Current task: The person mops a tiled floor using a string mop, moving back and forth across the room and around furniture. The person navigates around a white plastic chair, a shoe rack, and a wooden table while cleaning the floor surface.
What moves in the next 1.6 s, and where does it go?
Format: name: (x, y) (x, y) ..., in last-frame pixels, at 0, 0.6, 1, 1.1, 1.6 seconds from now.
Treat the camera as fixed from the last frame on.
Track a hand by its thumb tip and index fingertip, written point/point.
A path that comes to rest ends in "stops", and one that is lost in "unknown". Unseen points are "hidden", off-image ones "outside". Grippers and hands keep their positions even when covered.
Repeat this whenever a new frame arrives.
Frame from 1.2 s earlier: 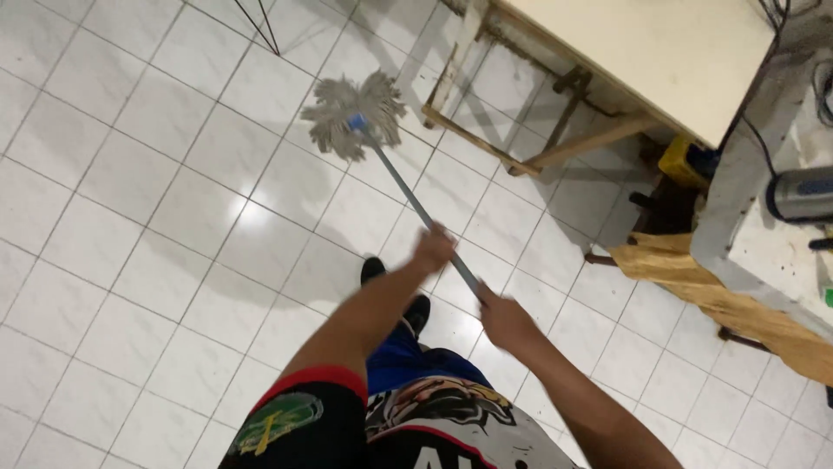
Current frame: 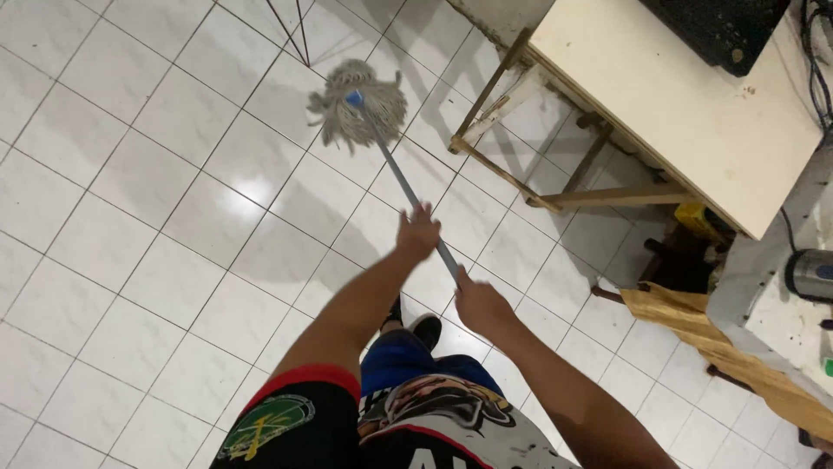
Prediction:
string mop with gray handle: (392, 163) (457, 191) (487, 198) (509, 219) (491, 213)
left hand: (431, 243)/(439, 225) (501, 262)/(497, 246) (540, 262)/(531, 250) (570, 279)/(559, 269) (545, 257)/(536, 240)
right hand: (462, 294)/(462, 271) (548, 313)/(543, 290) (604, 304)/(589, 281) (651, 321)/(632, 301) (614, 294)/(599, 276)

